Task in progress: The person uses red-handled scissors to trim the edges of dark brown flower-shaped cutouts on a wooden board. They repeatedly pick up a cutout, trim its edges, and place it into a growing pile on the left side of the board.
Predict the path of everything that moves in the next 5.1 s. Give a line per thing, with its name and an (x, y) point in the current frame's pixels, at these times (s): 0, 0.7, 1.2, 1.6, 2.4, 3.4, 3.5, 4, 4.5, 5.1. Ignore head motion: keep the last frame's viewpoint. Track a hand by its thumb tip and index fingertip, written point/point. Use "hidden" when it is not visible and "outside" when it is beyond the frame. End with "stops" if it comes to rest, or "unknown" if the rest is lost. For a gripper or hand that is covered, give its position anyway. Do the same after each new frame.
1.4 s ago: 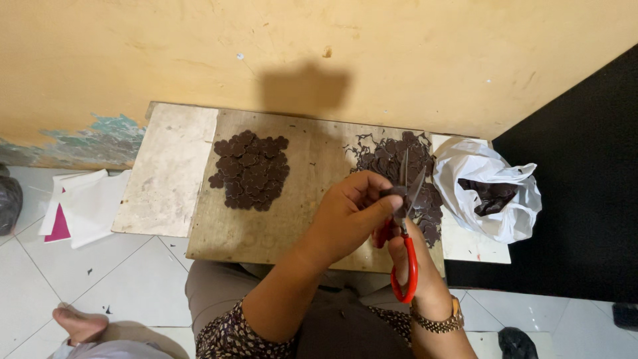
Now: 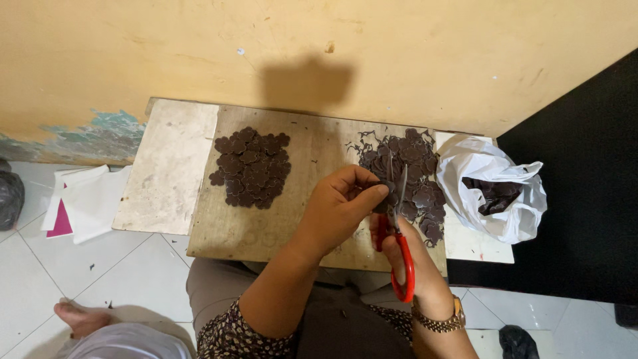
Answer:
red-handled scissors: (395, 227) (397, 223) (396, 219) (405, 216) (445, 204) (400, 222) (403, 220) (407, 217) (405, 217) (395, 222)
dark brown flower cutout: (384, 191) (390, 189) (389, 188) (385, 186) (398, 196) (395, 176) (397, 176) (402, 180) (390, 180) (386, 182)
left hand: (381, 191)/(380, 188) (386, 190)/(384, 190) (386, 186)/(385, 188) (384, 183)/(384, 180) (399, 210)/(408, 191) (391, 185)/(385, 191) (393, 186)/(387, 193) (398, 188)/(392, 197) (384, 187)/(382, 189) (380, 188)/(376, 191)
right hand: (390, 239)/(372, 231) (392, 237)/(376, 236) (394, 228)/(377, 236) (403, 219)/(381, 223) (413, 205)/(407, 202) (398, 234)/(368, 217) (402, 234)/(373, 210) (407, 232)/(379, 204) (409, 225)/(377, 228) (395, 241)/(366, 233)

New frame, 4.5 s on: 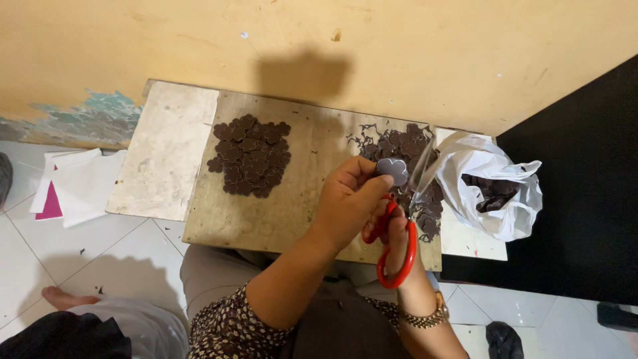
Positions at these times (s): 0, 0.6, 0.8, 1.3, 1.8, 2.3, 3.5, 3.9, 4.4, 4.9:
red-handled scissors: (405, 210) (395, 215) (395, 215) (390, 214) (394, 214) (394, 213) (394, 217) (388, 215) (356, 212) (260, 226)
dark brown flower cutout: (392, 173) (388, 175) (388, 175) (387, 169) (391, 171) (391, 171) (387, 173) (379, 171) (337, 168) (196, 198)
left hand: (386, 179)/(383, 181) (382, 181)/(378, 183) (382, 182)/(377, 184) (383, 174)/(381, 179) (388, 177)/(388, 184) (388, 177)/(388, 186) (389, 182)/(387, 185) (383, 179)/(381, 183) (339, 176)/(338, 176) (204, 206)/(206, 200)
right hand: (408, 219)/(375, 220) (396, 233)/(365, 225) (397, 229)/(366, 225) (394, 226)/(367, 232) (395, 228)/(364, 222) (399, 231)/(364, 219) (395, 244)/(363, 217) (392, 239)/(362, 225) (351, 228)/(341, 230) (290, 221)/(266, 218)

